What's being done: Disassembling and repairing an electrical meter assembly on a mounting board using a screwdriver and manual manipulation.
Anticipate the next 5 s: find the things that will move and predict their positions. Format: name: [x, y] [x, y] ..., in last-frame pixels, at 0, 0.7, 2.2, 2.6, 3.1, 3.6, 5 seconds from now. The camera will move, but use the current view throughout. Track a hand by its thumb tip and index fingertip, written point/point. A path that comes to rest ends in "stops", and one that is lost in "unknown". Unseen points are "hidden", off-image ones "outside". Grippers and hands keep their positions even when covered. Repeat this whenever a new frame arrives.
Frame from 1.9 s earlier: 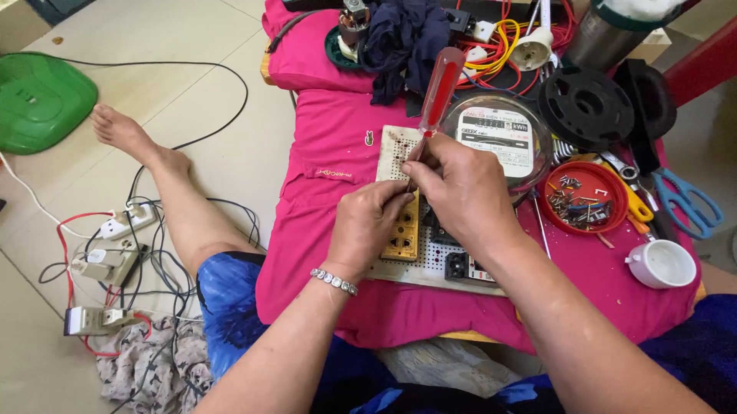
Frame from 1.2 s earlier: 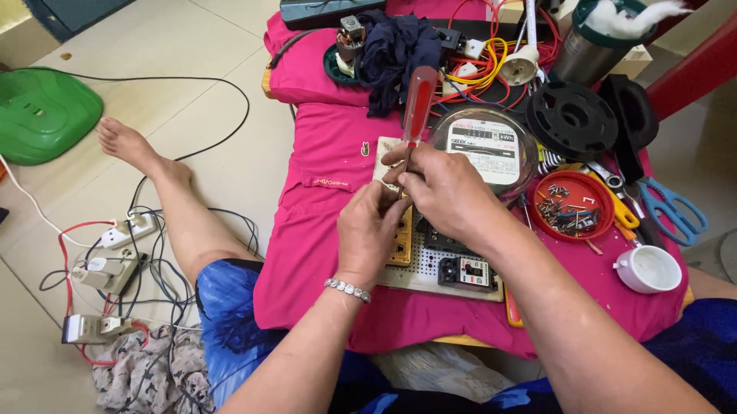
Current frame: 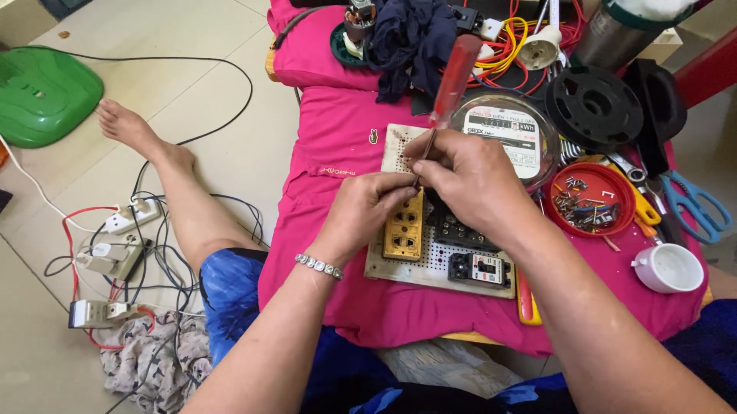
red-handled screwdriver: [444, 106] [457, 103] [433, 103] [439, 100] [432, 101] [457, 95] [482, 100]
left hand: [407, 192]/[413, 187] [407, 194]/[414, 185] [411, 193]/[412, 187] [406, 196]/[406, 190] [410, 191]/[413, 179] [398, 195]/[401, 184] [395, 187]/[390, 189]
right hand: [426, 168]/[412, 159] [426, 165]/[414, 160] [422, 163]/[411, 165] [421, 166]/[413, 163] [419, 164]/[409, 164] [432, 162]/[419, 152] [449, 165]/[435, 153]

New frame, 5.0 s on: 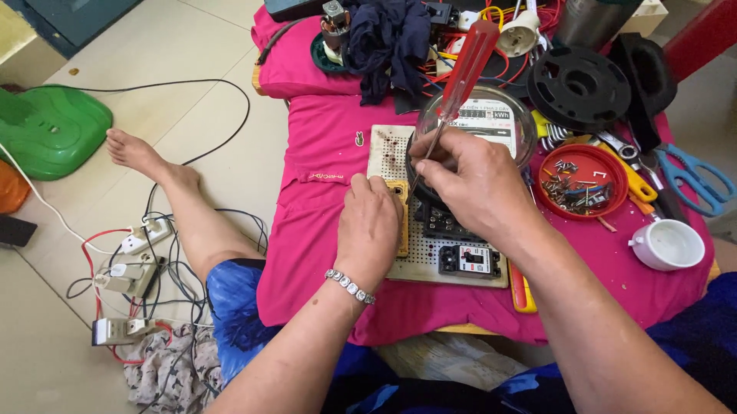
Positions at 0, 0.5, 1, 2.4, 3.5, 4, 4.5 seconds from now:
red-handled screwdriver: [453, 101] [466, 101] [632, 91] [502, 97] [411, 137] [409, 139] [412, 144]
left hand: [382, 193]/[378, 195] [383, 187]/[374, 190] [539, 268]/[541, 266] [413, 240]/[411, 227] [394, 235]/[391, 208] [393, 227]/[401, 220] [398, 228]/[393, 218]
right hand: [426, 168]/[413, 158] [437, 168]/[426, 153] [576, 167]/[571, 156] [463, 185]/[457, 172] [394, 192]/[392, 185] [389, 192]/[399, 196] [397, 203]/[391, 200]

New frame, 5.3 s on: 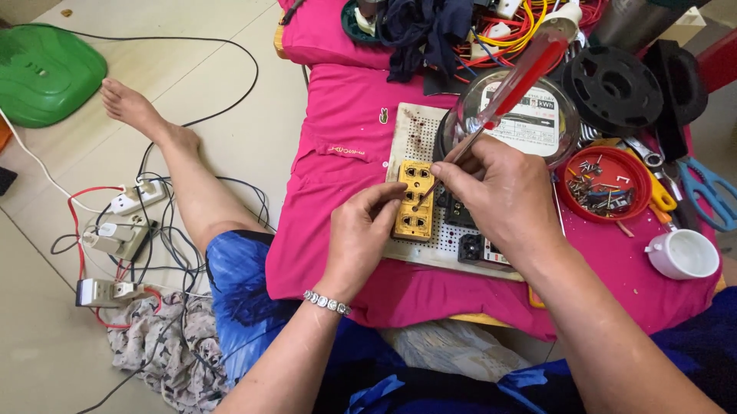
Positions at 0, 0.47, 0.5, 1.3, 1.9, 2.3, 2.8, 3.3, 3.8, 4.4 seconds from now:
red-handled screwdriver: [497, 109] [477, 123] [476, 123] [472, 88] [443, 119] [444, 121] [424, 125] [431, 109] [447, 128] [433, 112]
left hand: [397, 207]/[407, 188] [398, 206]/[408, 188] [399, 205]/[409, 188] [425, 201]/[428, 189] [425, 202]/[424, 189] [425, 201]/[417, 196] [425, 203]/[412, 199] [417, 204]/[422, 194] [424, 207]/[425, 199] [424, 203]/[426, 194]
right hand: [441, 168]/[447, 168] [438, 177]/[437, 176] [439, 176]/[435, 176] [456, 92]/[454, 72] [408, 153]/[439, 120] [425, 154]/[415, 131] [412, 170]/[413, 184] [424, 162]/[416, 167] [425, 179]/[410, 173] [434, 169]/[422, 168]

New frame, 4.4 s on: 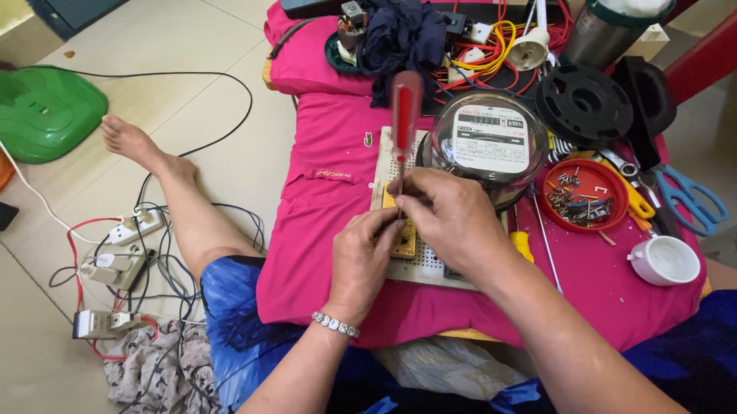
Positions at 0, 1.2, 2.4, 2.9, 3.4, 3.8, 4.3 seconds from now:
red-handled screwdriver: [402, 140] [428, 146] [416, 142] [422, 146] stops
left hand: [403, 224]/[405, 215] [402, 227]/[400, 221] [401, 234]/[389, 231] stops
right hand: [406, 193]/[396, 191] [403, 203]/[394, 197] [395, 204]/[386, 197] [402, 205]/[391, 194] [405, 204]/[398, 194] [400, 205]/[392, 197] [408, 202]/[392, 185]

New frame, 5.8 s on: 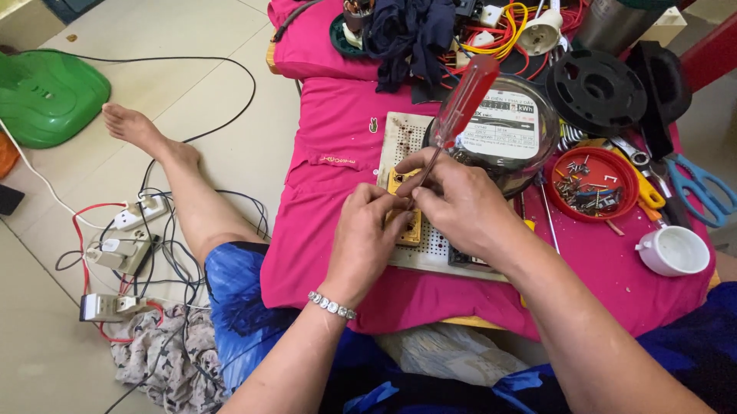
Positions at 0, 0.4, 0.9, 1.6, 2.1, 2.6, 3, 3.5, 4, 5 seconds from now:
red-handled screwdriver: [450, 124] [451, 127] [442, 119] [429, 121] [430, 124] [449, 123] [478, 115] [465, 121] [433, 126] [410, 124]
right hand: [423, 193]/[403, 173] [418, 189]/[406, 171] [421, 183]/[410, 168] [413, 186]/[405, 171] [414, 182]/[402, 168] [427, 182]/[410, 163] [441, 174]/[427, 152] [428, 180]/[414, 159] [414, 181]/[403, 172] [414, 184]/[408, 181]

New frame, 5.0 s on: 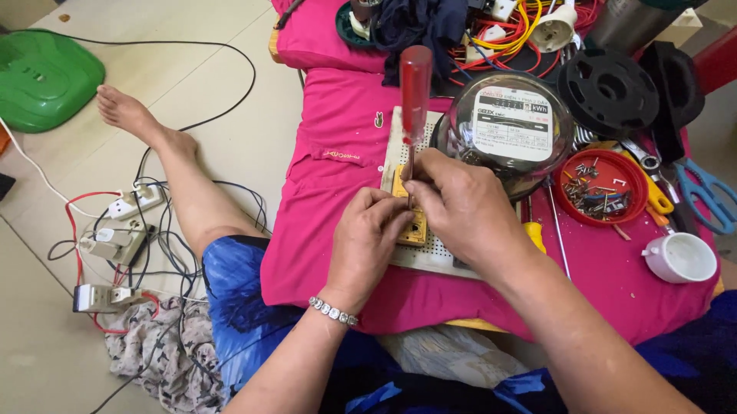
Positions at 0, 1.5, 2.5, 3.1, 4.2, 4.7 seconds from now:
red-handled screwdriver: [412, 121] [418, 123] [460, 114] [441, 121] [440, 112] [442, 108]
left hand: [414, 218]/[410, 210] [413, 221]/[398, 215] [420, 227]/[397, 208] [422, 220]/[406, 199] [410, 208]/[415, 199] [407, 204]/[413, 196]
right hand: [416, 183]/[410, 179] [405, 188]/[397, 179] [430, 176]/[416, 158] [417, 181]/[404, 170] [423, 174]/[405, 159] [418, 173]/[401, 150]

